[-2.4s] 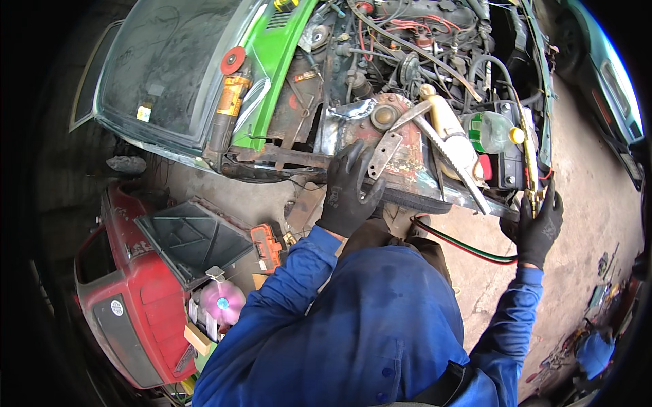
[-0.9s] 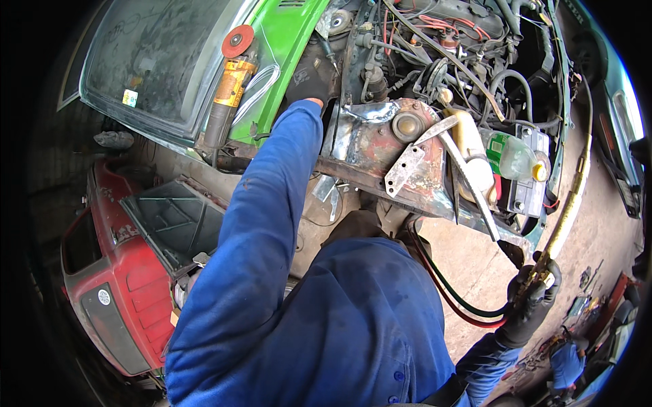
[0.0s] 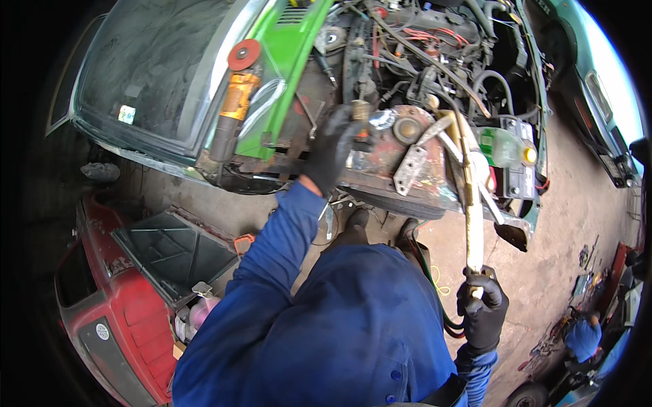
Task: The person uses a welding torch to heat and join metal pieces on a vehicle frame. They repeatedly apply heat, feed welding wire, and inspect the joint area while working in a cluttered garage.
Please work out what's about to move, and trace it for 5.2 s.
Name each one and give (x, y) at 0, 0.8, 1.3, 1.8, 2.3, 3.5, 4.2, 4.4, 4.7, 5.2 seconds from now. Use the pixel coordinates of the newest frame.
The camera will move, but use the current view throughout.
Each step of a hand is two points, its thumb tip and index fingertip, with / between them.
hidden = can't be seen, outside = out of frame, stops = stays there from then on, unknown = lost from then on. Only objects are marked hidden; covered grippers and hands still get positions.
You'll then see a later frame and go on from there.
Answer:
brass gas welding torch: (473, 203) (432, 262) (441, 291) (452, 292) (483, 268) (485, 235) (476, 228) stops
small orange lighter: (362, 132) (387, 151) (409, 211) (417, 235) hidden hidden hidden hidden hidden hidden
left hand: (361, 125)/(369, 113) (389, 156)/(398, 146) (413, 194)/(434, 189) (432, 242)/(434, 240) (470, 307)/(466, 301) (418, 323)/(439, 304) (416, 313)/(447, 295) (415, 314)/(446, 296) (413, 316)/(443, 297) (415, 317)/(444, 289)
right hand: (465, 299)/(467, 281) (412, 359)/(418, 330) (421, 368)/(424, 346) (427, 364)/(430, 342) (451, 345)/(454, 319) (449, 315)/(439, 299) (445, 306)/(435, 289) stops

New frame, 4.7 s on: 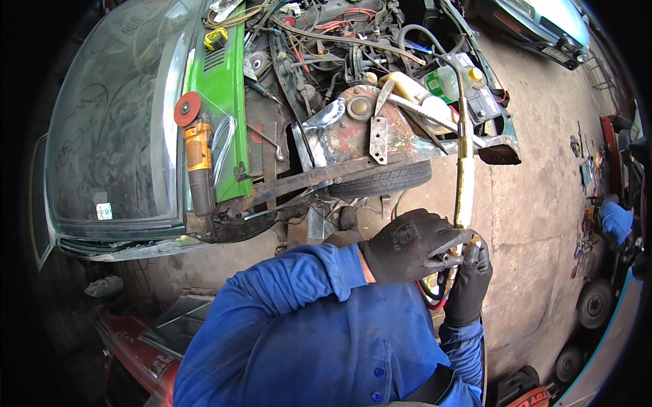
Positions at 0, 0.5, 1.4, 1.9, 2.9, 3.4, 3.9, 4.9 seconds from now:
brass gas welding torch: (466, 160) (466, 157) (469, 152) (471, 154) (450, 144) (436, 154) (438, 159) (416, 166)
coil of silver welding wire: (223, 141) (223, 141) (223, 141) (237, 133) (261, 119) (243, 85) (168, 168) (299, 280)
small orange lighter: hidden hidden hidden hidden (250, 130) (228, 103) (189, 175) hidden
left hand: (453, 266)/(470, 233) (455, 265)/(466, 225) (209, 144)/(188, 133) (239, 124)/(233, 118) (258, 136)/(246, 112) (253, 105)/(235, 73) (165, 168)/(177, 123) (279, 263)/(288, 259)
right hand: (476, 243)/(459, 235) (477, 241)/(459, 235) (482, 229)/(464, 222) (481, 235)/(465, 225) (468, 225)/(452, 218) (452, 225)/(438, 216) (455, 231)/(441, 223) (450, 222)/(438, 222)

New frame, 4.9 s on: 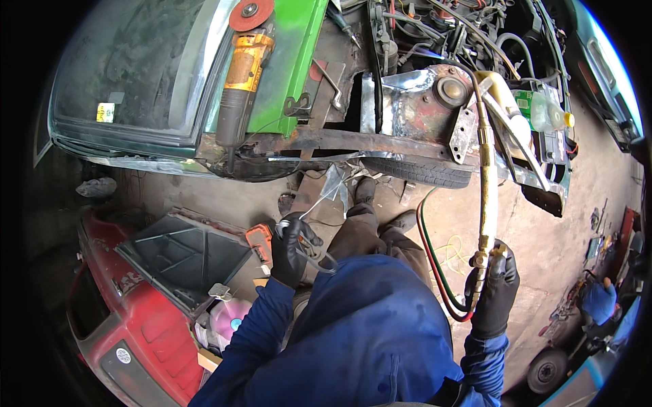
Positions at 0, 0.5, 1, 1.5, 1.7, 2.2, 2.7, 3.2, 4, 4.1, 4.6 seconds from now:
brass gas welding torch: (489, 178) (486, 180) (471, 191) (456, 191) (448, 187) (440, 185) (446, 187) (444, 187) (444, 184) (446, 186) (465, 182)
coil of silver welding wire: (309, 247) (318, 227) (341, 195) (336, 191) (336, 189) (336, 186) (328, 196) (328, 187) (326, 187) (325, 192) (295, 197)
left hand: (294, 222)/(305, 220) (285, 192)/(295, 184) (305, 149)/(323, 143) (310, 146)/(324, 136) (311, 145)/(325, 136) (308, 147)/(322, 140) (327, 173)/(332, 167) (322, 152)/(337, 147) (322, 153)/(336, 146) (324, 163)/(332, 154) (314, 191)/(317, 188)
right hand: (501, 251)/(486, 245) (495, 255)/(481, 250) (476, 266)/(463, 263) (460, 265)/(453, 263) (455, 260)/(450, 258) (443, 259)/(445, 254) (451, 262)/(449, 259) (449, 260)/(449, 256) (451, 257)/(449, 256) (452, 258)/(450, 257) (471, 262)/(464, 259)

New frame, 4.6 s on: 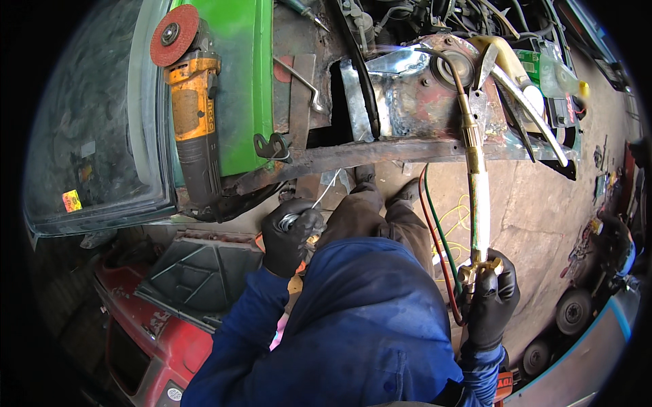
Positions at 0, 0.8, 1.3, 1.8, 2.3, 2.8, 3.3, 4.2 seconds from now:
brass gas welding torch: (478, 175) (462, 176) (458, 177) (457, 178) (458, 178) (473, 168) (482, 172) (461, 173)
coil of silver welding wire: (293, 222) (331, 205) (333, 199) (333, 198) (328, 203) (273, 253) (315, 260) (315, 184)
left hand: (312, 213)/(315, 206) (288, 166)/(307, 154) (305, 156)/(307, 140) (294, 155)/(305, 140) (293, 164)/(300, 150) (282, 246)/(285, 242) (335, 245)/(340, 226) (343, 159)/(341, 143)
right hand: (491, 269)/(483, 257) (478, 263)/(474, 253) (474, 262)/(473, 251) (472, 264)/(472, 251) (476, 265)/(474, 253) (498, 259)/(490, 243) (504, 262)/(499, 245) (491, 261)/(488, 247)

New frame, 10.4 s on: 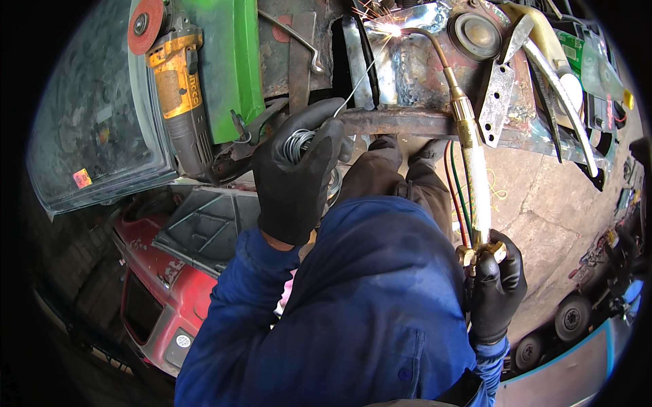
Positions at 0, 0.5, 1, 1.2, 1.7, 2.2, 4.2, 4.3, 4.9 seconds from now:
brass gas welding torch: (473, 150) (473, 150) (472, 149) (473, 149) (473, 149) (472, 148) (474, 153) (478, 153) (575, 157)
coil of silver welding wire: (301, 148) (302, 147) (302, 146) (302, 147) (303, 146) (304, 146) (312, 156) (311, 156) (318, 168)
left hand: (336, 129)/(336, 104) (336, 129)/(337, 106) (336, 128)/(336, 105) (335, 131)/(336, 106) (337, 130)/(336, 106) (338, 128)/(336, 103) (344, 135)/(343, 111) (344, 138)/(341, 114) (349, 148)/(350, 120)
right hand: (489, 254)/(490, 236) (488, 254)/(492, 236) (488, 254)/(492, 235) (489, 255)/(493, 236) (488, 255)/(493, 236) (488, 254)/(492, 236) (495, 258)/(496, 239) (497, 259)/(498, 240) (562, 275)/(551, 256)

